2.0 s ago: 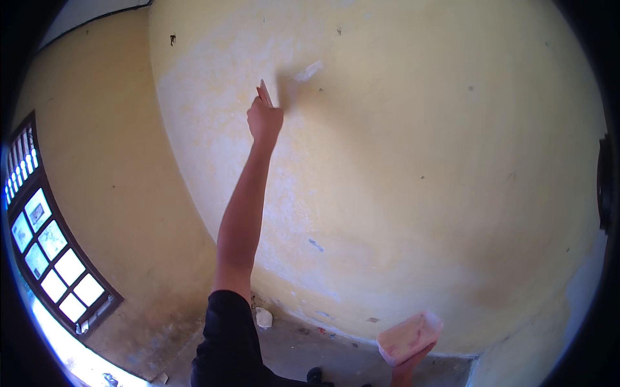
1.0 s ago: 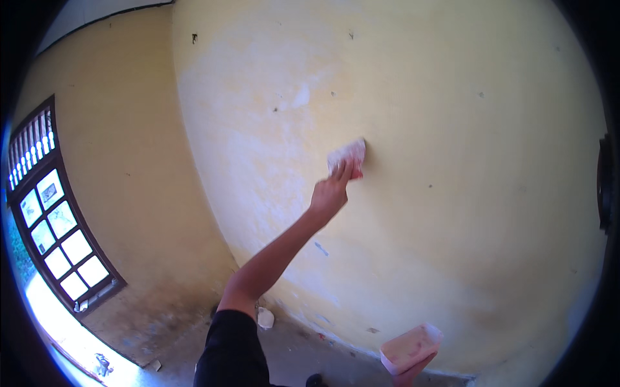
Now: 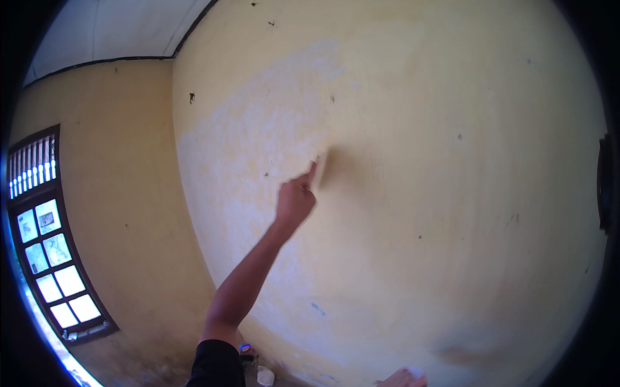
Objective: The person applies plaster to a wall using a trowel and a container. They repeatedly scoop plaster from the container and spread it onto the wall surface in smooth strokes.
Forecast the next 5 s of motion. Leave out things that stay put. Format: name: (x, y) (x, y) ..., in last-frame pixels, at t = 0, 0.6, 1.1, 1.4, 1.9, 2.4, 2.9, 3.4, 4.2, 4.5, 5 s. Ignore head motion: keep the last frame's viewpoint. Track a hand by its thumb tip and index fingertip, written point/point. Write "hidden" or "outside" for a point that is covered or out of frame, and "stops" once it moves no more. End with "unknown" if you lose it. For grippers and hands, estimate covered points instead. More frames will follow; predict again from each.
red plastic plaster scraper: (315, 171) (276, 180) (266, 160) (339, 162) (335, 170) (266, 131) (320, 110) (323, 154) (332, 116) (360, 174) (335, 121)
pink rectangular plaster container: (403, 380) outside outside outside outside outside outside outside outside outside outside
left hand: (305, 183)/(309, 165) (275, 190)/(277, 189) (271, 165)/(274, 167) (324, 180)/(329, 164) (331, 196)/(336, 171) (273, 127)/(274, 138) (320, 141)/(320, 120) (309, 176)/(319, 155) (325, 145)/(329, 119) (348, 201)/(359, 174) (331, 151)/(331, 134)
right hand: (421, 373)/(405, 378) (433, 382)/outside outside outside/(422, 386) outside/(420, 386) outside/(445, 384) outside outside outside outside/(436, 386) outside/(430, 386)

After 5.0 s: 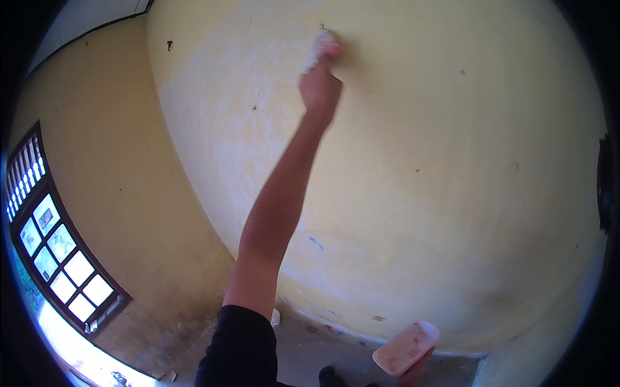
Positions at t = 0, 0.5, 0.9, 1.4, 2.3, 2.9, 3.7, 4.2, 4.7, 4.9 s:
red plastic plaster scraper: (324, 50) (283, 107) (315, 168) (352, 191) (335, 300) (340, 302) (338, 298) (338, 295) (336, 295) (336, 290)
pink rectangular plaster container: (406, 348) (386, 335) (373, 324) (362, 306) (342, 300) (344, 302) (348, 301) (345, 293) (339, 288) (340, 285)
left hand: (320, 81)/(319, 63) (290, 137)/(288, 113) (301, 190)/(306, 170) (333, 214)/(337, 194) (326, 307)/(327, 304) (331, 310)/(334, 303) (328, 302)/(332, 297) (328, 301)/(333, 296) (331, 301)/(332, 299) (330, 294)/(331, 294)
right hand: (438, 343)/(424, 329) (418, 326)/(399, 313) (405, 316)/(386, 304) (392, 307)/(379, 292) (363, 294)/(345, 287) (365, 298)/(349, 290) (373, 296)/(356, 284) (371, 293)/(355, 281) (365, 282)/(349, 275) (362, 280)/(347, 274)

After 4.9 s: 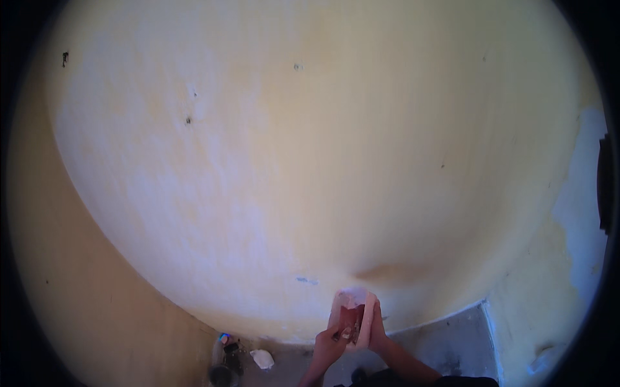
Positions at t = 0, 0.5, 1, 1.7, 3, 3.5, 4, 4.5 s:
red plastic plaster scraper: (350, 322) (332, 308) (353, 291) (351, 297) (204, 111) (183, 117) (164, 164) (255, 141)
pink rectangular plaster container: (353, 315) (365, 307) (394, 287) (403, 286) (427, 313) (422, 308) (380, 313) (360, 317)
left hand: (348, 330)/(346, 329) (330, 316)/(332, 311) (352, 306)/(351, 298) (341, 304)/(342, 295) (204, 105)/(214, 133) (203, 150)/(190, 129) (172, 189)/(169, 180) (254, 182)/(248, 143)
right hand: (375, 299)/(352, 300) (392, 288)/(364, 283) (421, 262)/(391, 262) (423, 261)/(401, 257) (440, 280)/(415, 291) (438, 280)/(412, 284) (397, 279)/(370, 293) (375, 285)/(349, 295)

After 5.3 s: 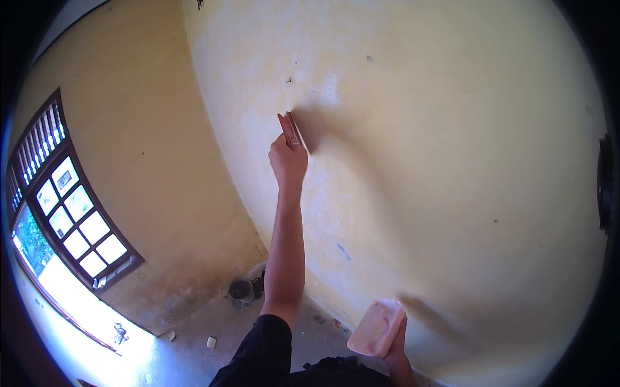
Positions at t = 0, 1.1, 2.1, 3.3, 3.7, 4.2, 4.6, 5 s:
red plastic plaster scraper: (293, 133) (327, 154) (423, 157) (411, 143) (321, 61) (361, 80) (416, 156) (331, 78)
pink rectangular plaster container: (377, 328) (406, 353) (424, 359) (422, 355) (421, 360) (413, 356) (405, 357) (405, 357)
left hand: (294, 137)/(295, 140) (329, 185)/(334, 173) (396, 183)/(414, 155) (401, 186)/(409, 152) (336, 81)/(338, 81) (363, 118)/(367, 100) (404, 200)/(414, 158) (334, 90)/(336, 105)
right hand: (409, 314)/(384, 307) (435, 336)/(412, 330) (453, 348)/(434, 335) (451, 340)/(433, 331) (454, 345)/(433, 335) (444, 340)/(422, 332) (435, 342)/(414, 334) (435, 344)/(415, 335)

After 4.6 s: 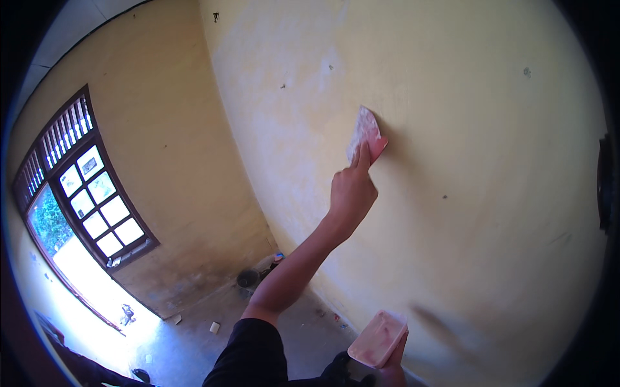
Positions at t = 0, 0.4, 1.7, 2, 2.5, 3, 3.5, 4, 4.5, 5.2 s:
red plastic plaster scraper: (366, 137) (299, 83) (310, 82) (382, 118) (363, 151) (341, 77) (332, 51) (350, 266) (365, 318) (378, 331)
pink rectangular plaster container: (378, 340) (382, 342) (401, 351) (397, 347) (393, 347) (390, 348) (389, 340) (387, 326) (373, 322) (376, 323)
left hand: (358, 174)/(364, 139) (301, 91)/(305, 102) (315, 104)/(316, 96) (357, 141)/(368, 118) (351, 179)/(352, 156) (339, 113)/(340, 90) (332, 93)/(331, 64) (342, 271)/(341, 269) (351, 327)/(355, 321) (366, 334)/(373, 328)
right hand: (409, 328)/(389, 317) (412, 332)/(394, 321) (432, 344)/(417, 332) (427, 340)/(412, 329) (423, 336)/(407, 326) (419, 337)/(403, 330) (421, 329)/(399, 317) (421, 315)/(401, 303) (404, 311)/(380, 303) (410, 311)/(385, 301)

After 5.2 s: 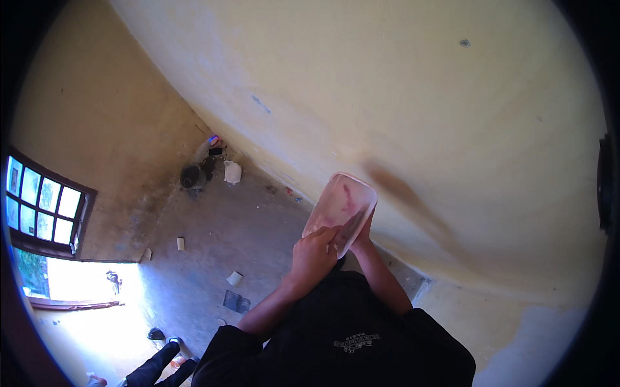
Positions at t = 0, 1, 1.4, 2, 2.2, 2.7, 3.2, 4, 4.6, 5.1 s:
red plastic plaster scraper: (347, 233) (347, 219) (354, 225) (344, 220) (343, 220) (339, 208) outside hidden hidden hidden
pink rectangular plaster container: (340, 215) (353, 222) (353, 222) (346, 221) (347, 222) (361, 230) (356, 229) (364, 239) (369, 241) (357, 240)
left hand: (332, 239)/(339, 228) (336, 230)/(336, 224) (341, 233)/(341, 227) (333, 224)/(337, 221) (331, 220)/(335, 218) (324, 217)/(332, 215) outside unknown
right hand: (380, 198)/(345, 183) (385, 207)/(357, 196) (380, 206)/(353, 195) (383, 206)/(352, 198) (383, 205)/(353, 198) (393, 216)/(368, 199) (392, 215)/(365, 203) (402, 224)/(369, 211) (408, 233)/(378, 212) (394, 230)/(366, 213)

